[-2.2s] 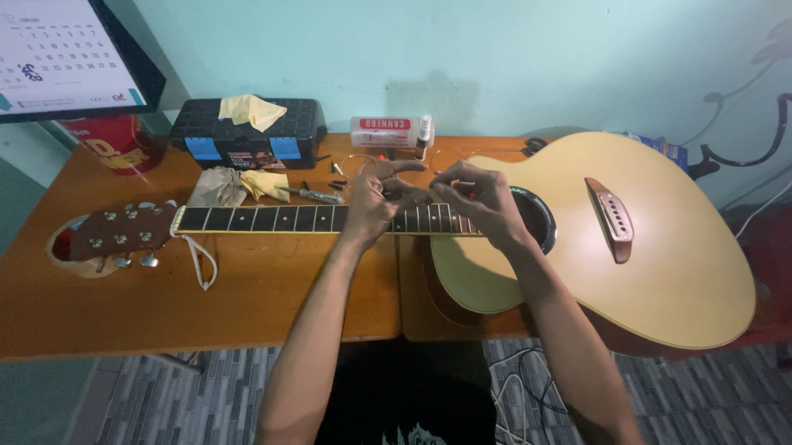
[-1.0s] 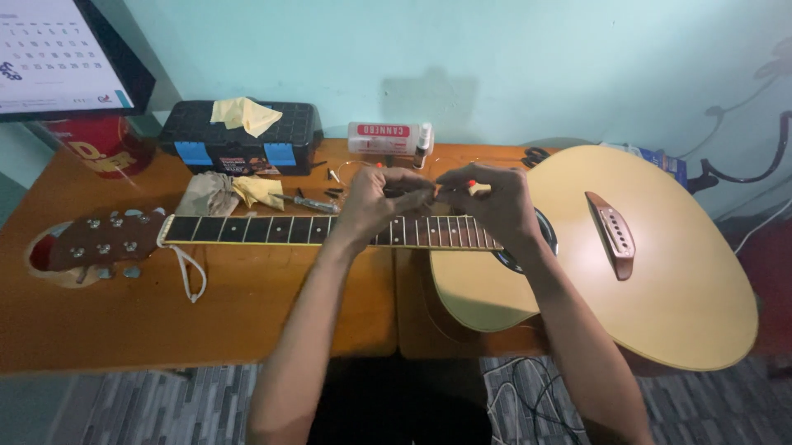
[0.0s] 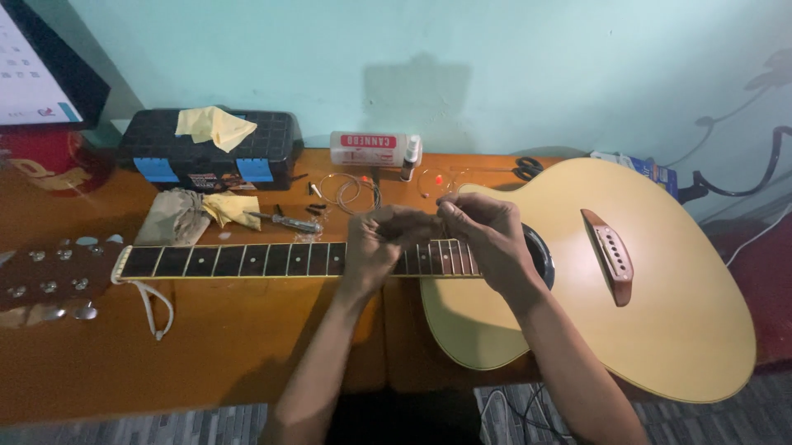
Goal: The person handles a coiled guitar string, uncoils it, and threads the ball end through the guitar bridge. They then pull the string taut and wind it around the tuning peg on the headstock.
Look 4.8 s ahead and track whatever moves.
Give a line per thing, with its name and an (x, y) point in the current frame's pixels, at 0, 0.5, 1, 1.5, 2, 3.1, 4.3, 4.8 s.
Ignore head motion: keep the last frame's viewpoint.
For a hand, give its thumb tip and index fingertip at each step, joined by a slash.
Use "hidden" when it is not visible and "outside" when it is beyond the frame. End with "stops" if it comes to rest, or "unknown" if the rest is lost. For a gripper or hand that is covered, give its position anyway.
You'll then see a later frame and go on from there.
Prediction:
left hand: (428, 226)/(425, 218) (451, 225)/(429, 215) (437, 218)/(431, 217) (426, 209)/(427, 213) (435, 228)/(434, 222) (447, 241)/(452, 237) (434, 215)/(442, 202) (439, 226)/(442, 200)
right hand: (439, 204)/(435, 202) (429, 217)/(429, 213) (429, 236)/(431, 234) (433, 224)/(432, 224) (430, 224)/(433, 213) (449, 208)/(445, 218) (452, 212)/(449, 200) (462, 207)/(456, 200)

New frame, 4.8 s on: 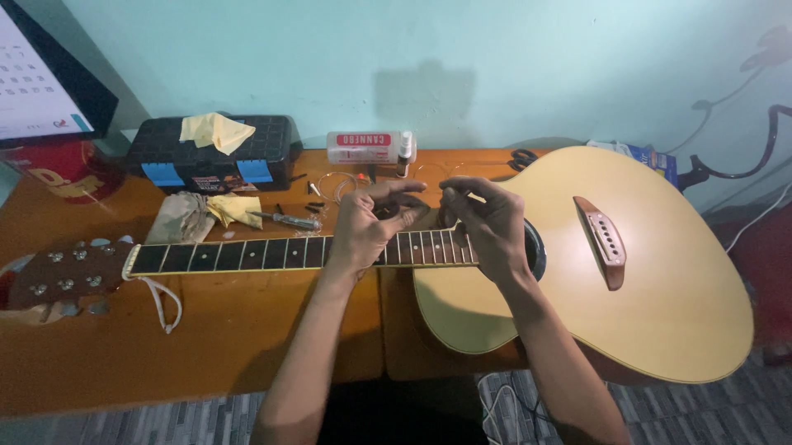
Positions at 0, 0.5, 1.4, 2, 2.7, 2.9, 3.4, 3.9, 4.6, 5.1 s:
left hand: (425, 213)/(427, 188) (422, 205)/(414, 182) (421, 210)/(420, 200) (407, 209)/(418, 207) (419, 213)/(421, 209) (423, 215)/(422, 207) (415, 209)/(413, 207) (418, 207)/(415, 202) (412, 210)/(410, 204) (407, 202)/(414, 196)
right hand: (447, 194)/(440, 188) (453, 189)/(441, 182) (435, 208)/(429, 198) (433, 208)/(424, 211) (430, 206)/(424, 204) (426, 209)/(422, 207) (438, 212)/(432, 202) (432, 220)/(426, 205) (429, 220)/(429, 197) (437, 207)/(434, 202)

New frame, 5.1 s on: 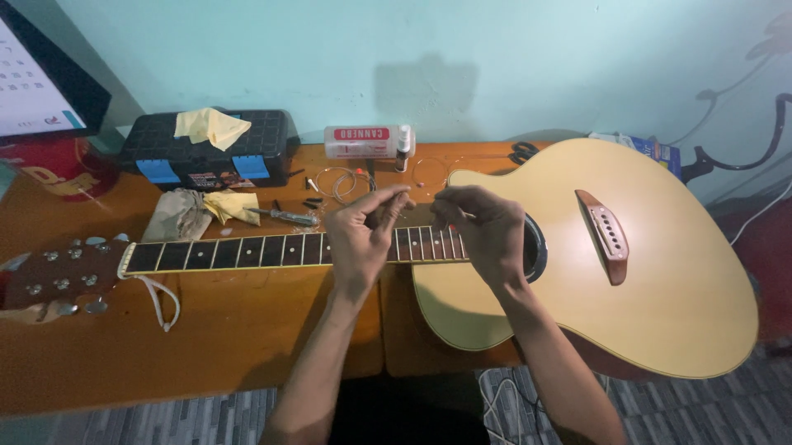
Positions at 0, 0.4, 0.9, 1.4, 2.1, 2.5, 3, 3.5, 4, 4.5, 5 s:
coiled guitar string with orange tag: (421, 205) (418, 206) (418, 209) (417, 212) (408, 220) (425, 212) (421, 213) (422, 206) stops
left hand: (405, 197)/(412, 191) (412, 198)/(413, 191) (415, 199)/(417, 193) (416, 205)/(398, 168) (402, 222)/(411, 211) (396, 226)/(408, 218) (416, 217)/(425, 215) (404, 206)/(409, 199) (409, 202)/(413, 201) (415, 220)/(413, 202) (413, 214)/(403, 190)
right hand: (436, 202)/(433, 197) (428, 214)/(421, 204) (423, 216)/(421, 205) (427, 216)/(420, 208) (422, 220)/(414, 213) (447, 194)/(436, 197) (433, 210)/(423, 210) (439, 210)/(439, 182) (442, 208)/(443, 185) stops

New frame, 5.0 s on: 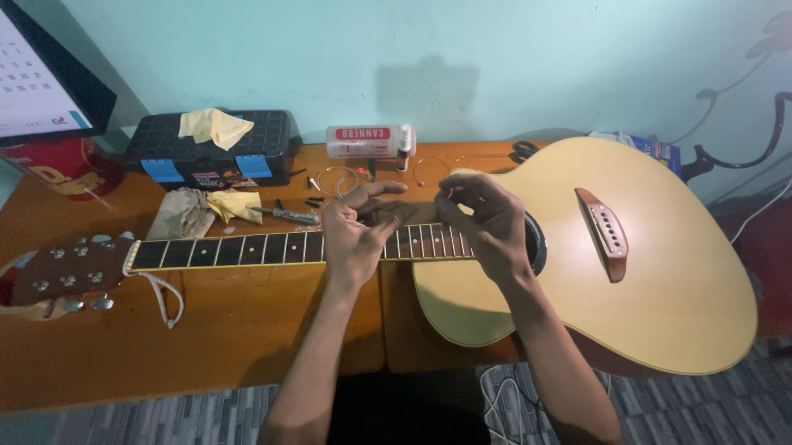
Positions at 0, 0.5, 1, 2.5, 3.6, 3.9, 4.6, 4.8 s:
left hand: (413, 212)/(403, 188) (398, 196)/(390, 188) (415, 218)/(416, 211) (412, 217)/(414, 205) (410, 206)/(411, 186) (408, 205)/(412, 192) (413, 201)/(419, 191) (412, 199)/(416, 188)
right hand: (439, 205)/(441, 186) (441, 207)/(447, 175) (425, 207)/(427, 193) (441, 205)/(450, 192) (453, 206)/(459, 169) (455, 205)/(453, 180) (443, 202)/(440, 194) (446, 201)/(450, 197)

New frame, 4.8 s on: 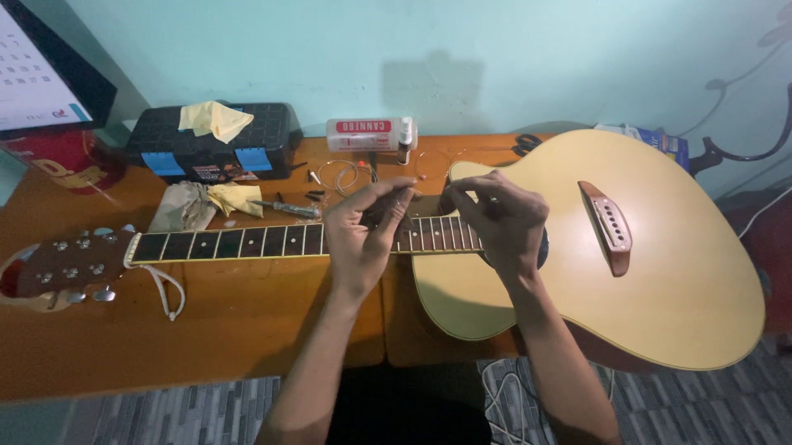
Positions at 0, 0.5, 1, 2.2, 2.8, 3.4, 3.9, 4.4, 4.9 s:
left hand: (410, 191)/(414, 180) (412, 199)/(410, 183) (424, 203)/(423, 183) (428, 211)/(411, 185) (429, 213)/(411, 188) (424, 209)/(405, 187) (437, 215)/(427, 189) (422, 205)/(411, 174) (431, 218)/(421, 178)
right hand: (445, 194)/(449, 190) (446, 196)/(445, 195) (454, 189)/(452, 193) (440, 199)/(444, 200) (437, 208)/(445, 204) (442, 205)/(442, 205) (445, 195)/(442, 196) (442, 198)/(445, 191) (445, 188)/(445, 182)

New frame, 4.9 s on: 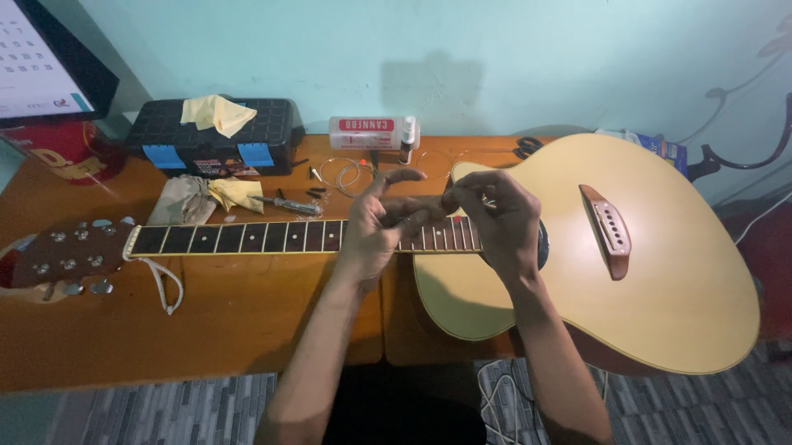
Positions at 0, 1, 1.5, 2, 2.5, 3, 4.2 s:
left hand: (436, 217)/(427, 177) (427, 225)/(423, 179) (424, 223)/(420, 174) (425, 218)/(419, 172) (424, 230)/(396, 141) (437, 230)/(431, 161) (429, 213)/(423, 179)
right hand: (450, 187)/(451, 181) (458, 201)/(444, 166) (465, 195)/(465, 151) (475, 200)/(467, 164) (466, 195)/(487, 134) (486, 182)/(484, 147) (476, 200)/(471, 187)

